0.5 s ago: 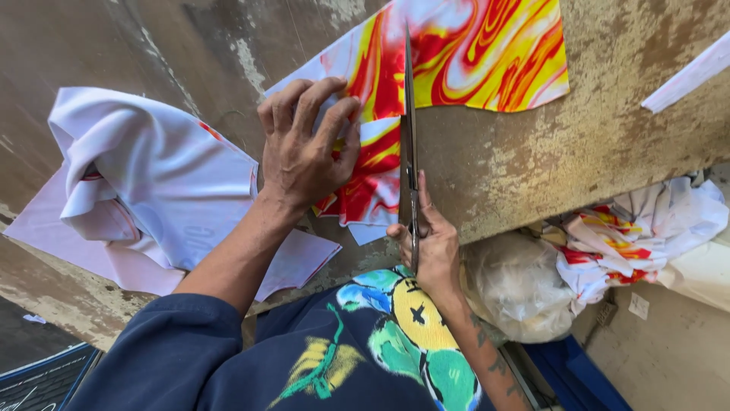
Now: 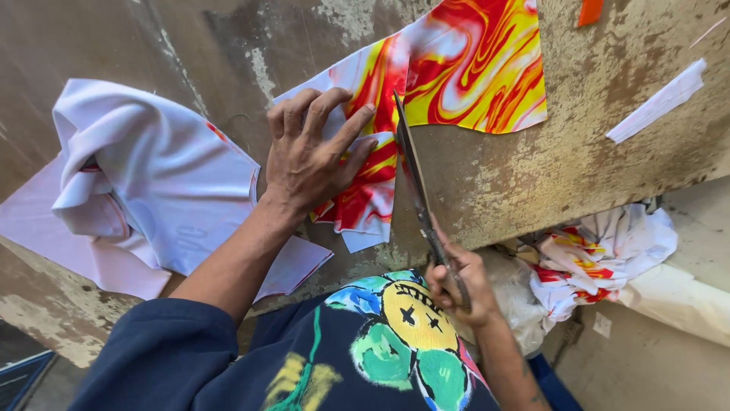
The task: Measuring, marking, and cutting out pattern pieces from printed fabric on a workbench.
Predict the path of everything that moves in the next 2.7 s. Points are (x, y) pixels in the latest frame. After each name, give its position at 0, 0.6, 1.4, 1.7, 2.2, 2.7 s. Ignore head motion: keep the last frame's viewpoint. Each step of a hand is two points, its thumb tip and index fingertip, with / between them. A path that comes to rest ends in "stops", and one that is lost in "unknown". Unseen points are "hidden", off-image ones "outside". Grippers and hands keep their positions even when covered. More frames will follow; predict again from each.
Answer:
large metal scissors: (424, 205) (488, 83) (493, 89) (536, 137) (722, 105) outside
red, yellow and white fabric offcut: (363, 148) (368, 136) (372, 151) (375, 164) (592, 213) (668, 212)
left hand: (368, 134)/(372, 106) (383, 129)/(373, 107) (383, 136)/(381, 115) (367, 136)/(360, 114) (557, 254)/(560, 209) (198, 206)/(108, 168)
right hand: (441, 253)/(428, 219) (552, 135)/(511, 89) (523, 134)/(487, 90) (525, 171)/(509, 94) (646, 163)/(692, 127) (492, 148)/(523, 115)

